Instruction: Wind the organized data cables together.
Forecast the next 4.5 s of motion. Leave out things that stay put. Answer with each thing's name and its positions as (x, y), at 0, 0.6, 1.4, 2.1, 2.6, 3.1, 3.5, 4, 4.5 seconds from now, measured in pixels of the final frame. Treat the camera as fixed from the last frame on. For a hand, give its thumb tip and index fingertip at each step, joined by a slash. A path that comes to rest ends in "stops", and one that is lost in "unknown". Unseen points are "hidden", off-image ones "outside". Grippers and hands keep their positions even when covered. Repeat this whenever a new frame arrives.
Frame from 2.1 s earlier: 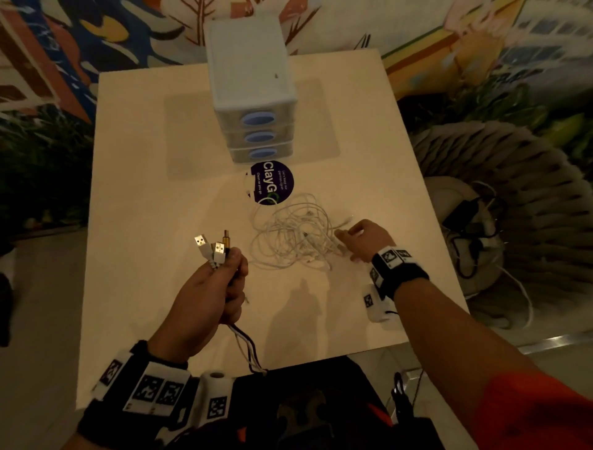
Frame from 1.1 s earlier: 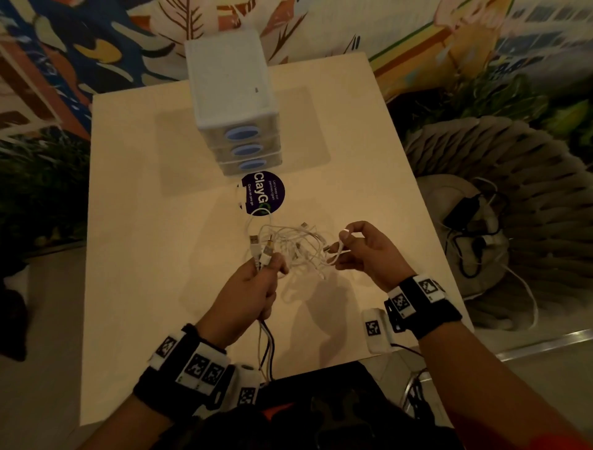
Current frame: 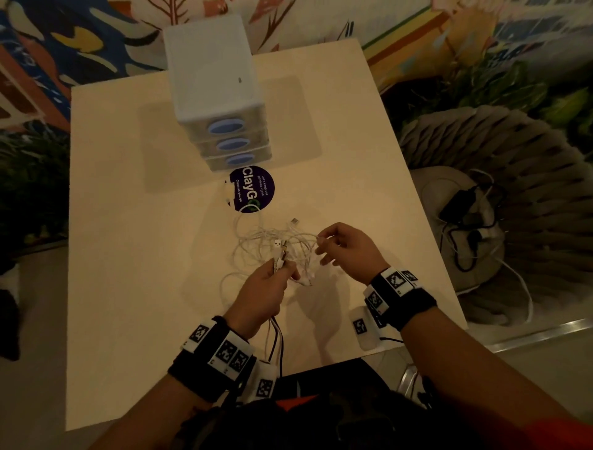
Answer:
bundle of black and white data cables: (278, 274) (281, 275) (282, 277) (282, 271) (282, 268) (271, 269) (260, 272) stops
white USB cable: hidden hidden (314, 270) (320, 260) (311, 275) (322, 259) (315, 246) (328, 247) (300, 280)
left hand: (291, 262)/(294, 279) (295, 267)/(301, 283) (294, 272)/(300, 289) (297, 252)/(307, 261) (302, 248)/(306, 247) (289, 247)/(290, 246) (268, 245)/(276, 254) (261, 249)/(274, 263) (266, 250)/(278, 263)
right hand: (319, 238)/(319, 240) (282, 229)/(280, 229) (315, 243)/(313, 255) (321, 252)/(313, 253) (309, 253)/(305, 266) (330, 243)/(329, 258) (340, 246)/(335, 254) (344, 265)/(348, 245) (294, 306)/(288, 292)

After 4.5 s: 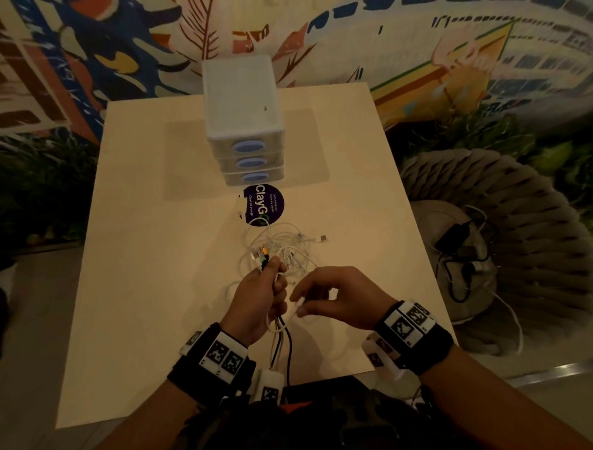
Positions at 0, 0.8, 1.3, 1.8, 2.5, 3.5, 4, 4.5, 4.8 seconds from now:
bundle of black and white data cables: (267, 276) (272, 279) (274, 278) (267, 286) (190, 295) (204, 310) (238, 307) (279, 358) (257, 294)
white USB cable: (306, 288) (322, 277) (305, 294) (282, 310) (284, 353) (248, 353) hidden hidden hidden
left hand: (276, 258)/(286, 272) (283, 265)/(284, 284) (285, 259)/(294, 265) (277, 264)/(282, 285) (188, 252)/(201, 288) (215, 269)/(219, 309) (276, 294)/(241, 312) (277, 318)/(284, 313) (282, 253)/(292, 278)
right hand: (300, 310)/(295, 297) (318, 242)/(313, 216) (288, 285)/(295, 229) (284, 305)/(286, 319) (319, 379)/(326, 402) (234, 344)/(251, 368) (283, 324)/(280, 276) (222, 298)/(220, 304) (251, 295)/(263, 223)

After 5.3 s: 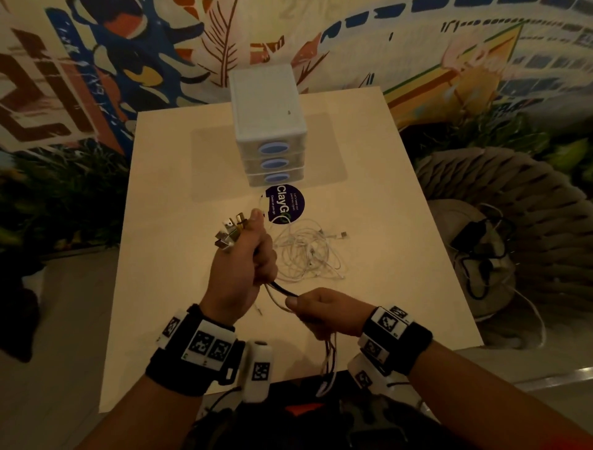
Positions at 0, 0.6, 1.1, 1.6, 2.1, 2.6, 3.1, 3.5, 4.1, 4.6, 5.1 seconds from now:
bundle of black and white data cables: (248, 255) (256, 274) (261, 276) (262, 267) (281, 260) (288, 257) (286, 257) (290, 259) (277, 264) (287, 263) (280, 266)
tangle of white cables: (306, 251) (306, 251) (306, 251) (315, 239) (319, 241) (314, 242) (316, 238) (312, 237) (320, 249) (319, 247) (328, 246)
left hand: (259, 215)/(252, 247) (278, 238)/(258, 266) (283, 253)/(261, 276) (279, 243)/(264, 264) (295, 234)/(306, 235) (307, 237)/(308, 238) (305, 231)/(312, 239) (312, 235)/(314, 242) (294, 237)/(303, 245) (304, 238)/(314, 242) (293, 244)/(304, 248)
right hand: (283, 299)/(313, 321) (319, 311)/(330, 334) (337, 238)/(340, 228) (353, 224)/(353, 229) (348, 235)/(346, 238) (346, 233)/(344, 238) (335, 241)/(329, 242) (312, 250)/(311, 255) (340, 270)/(338, 254) (322, 240)/(312, 236) (413, 189)/(397, 187)

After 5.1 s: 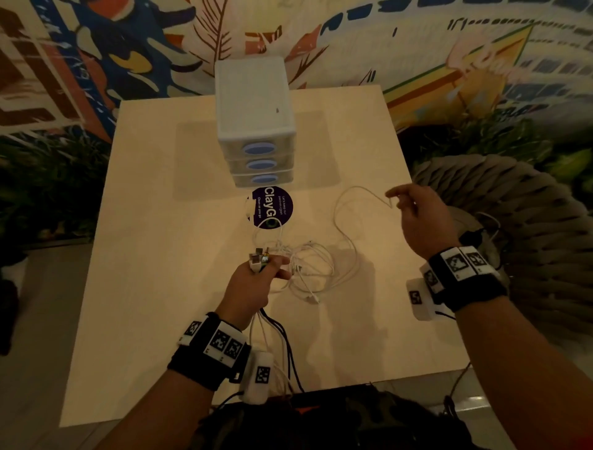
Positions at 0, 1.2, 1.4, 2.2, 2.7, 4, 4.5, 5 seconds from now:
bundle of black and white data cables: (259, 278) (259, 291) (258, 290) (272, 287) (271, 289) (273, 284) (280, 287) (285, 291)
tangle of white cables: (308, 265) (301, 260) (295, 259) (296, 258) (288, 256) (293, 247) stops
white USB cable: (347, 204) (348, 220) (348, 220) (348, 220) (348, 220) (349, 223) (349, 237) (355, 247)
left hand: (275, 255)/(287, 259) (271, 267)/(283, 273) (271, 267)/(281, 273) (289, 266)/(294, 273) (290, 266)/(294, 271) (288, 255)/(297, 264) (309, 267)/(309, 265) (314, 274)/(316, 273)
right hand: (407, 201)/(389, 198) (323, 278)/(324, 276) (324, 273)/(324, 273) (321, 287)/(319, 286) (307, 270)/(309, 274) (303, 278)/(306, 279) (311, 272)/(308, 272) (312, 281)/(310, 281)

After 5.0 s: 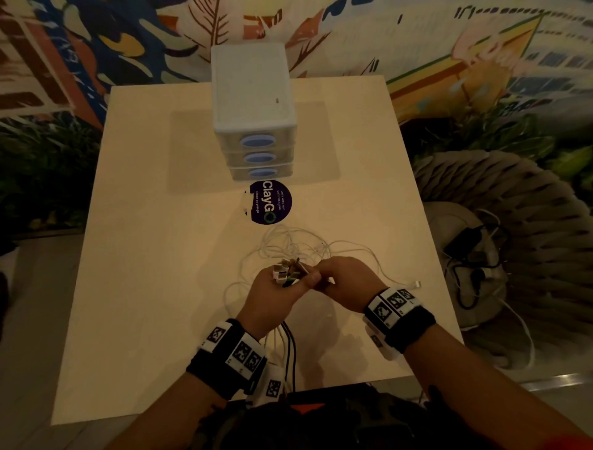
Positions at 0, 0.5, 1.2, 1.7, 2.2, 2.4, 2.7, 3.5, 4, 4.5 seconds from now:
bundle of black and white data cables: (284, 290) (281, 290) (283, 292) (250, 282) (251, 283) (259, 289) (284, 304) (268, 291) (260, 288) (262, 294)
tangle of white cables: (289, 249) (287, 248) (289, 249) (298, 259) (303, 263) (300, 261) (286, 258) (308, 261) (308, 265) (294, 265)
white USB cable: (357, 247) (356, 254) (327, 253) (327, 265) (331, 242) (340, 272) (324, 255) (356, 223) (350, 247) (343, 269)
left hand: (314, 274)/(316, 272) (312, 272)/(308, 258) (306, 264)/(311, 265) (258, 245)/(270, 251) (260, 245)/(274, 253) (283, 255)/(283, 278) (310, 281)/(299, 304) (290, 267)/(279, 288) (276, 255)/(272, 276) (281, 267)/(276, 286)
right hand: (311, 280)/(309, 280) (314, 278)/(313, 278) (312, 274)/(311, 279) (333, 270)/(327, 280) (351, 238)/(344, 249) (341, 255)/(329, 253) (291, 242)/(289, 231) (385, 222)/(390, 225) (360, 279)/(365, 246) (341, 235)/(335, 219)

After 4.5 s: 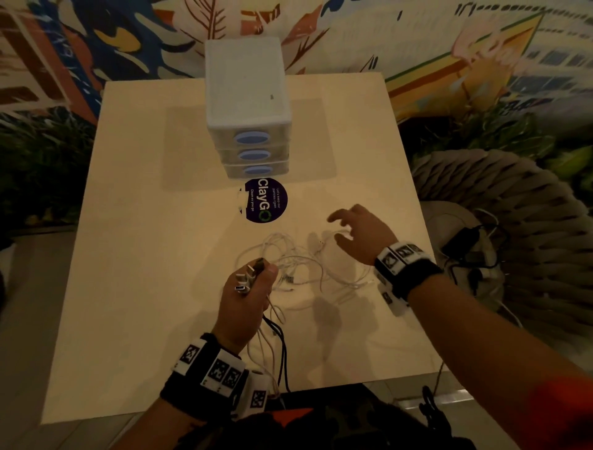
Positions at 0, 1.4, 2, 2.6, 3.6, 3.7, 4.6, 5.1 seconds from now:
bundle of black and white data cables: (253, 294) (246, 308) (177, 338) (225, 357) (242, 342) (247, 345) (210, 312) (160, 266)
white USB cable: (338, 269) (315, 308) (311, 406) (285, 430) (298, 415) (328, 407) (234, 371) (271, 351)
left hand: (273, 266)/(267, 285) (275, 271)/(265, 297) (205, 298)/(188, 325) (260, 327)/(248, 359) (261, 330)/(276, 341) (265, 331)/(281, 348) (242, 267)/(261, 294) (151, 188)/(178, 246)
right hand: (337, 234)/(330, 218) (314, 319)/(318, 308) (332, 435)/(328, 435) (258, 356)/(268, 354) (316, 384)/(308, 366) (308, 353)/(295, 340) (240, 317)/(233, 335) (296, 378)/(316, 405)

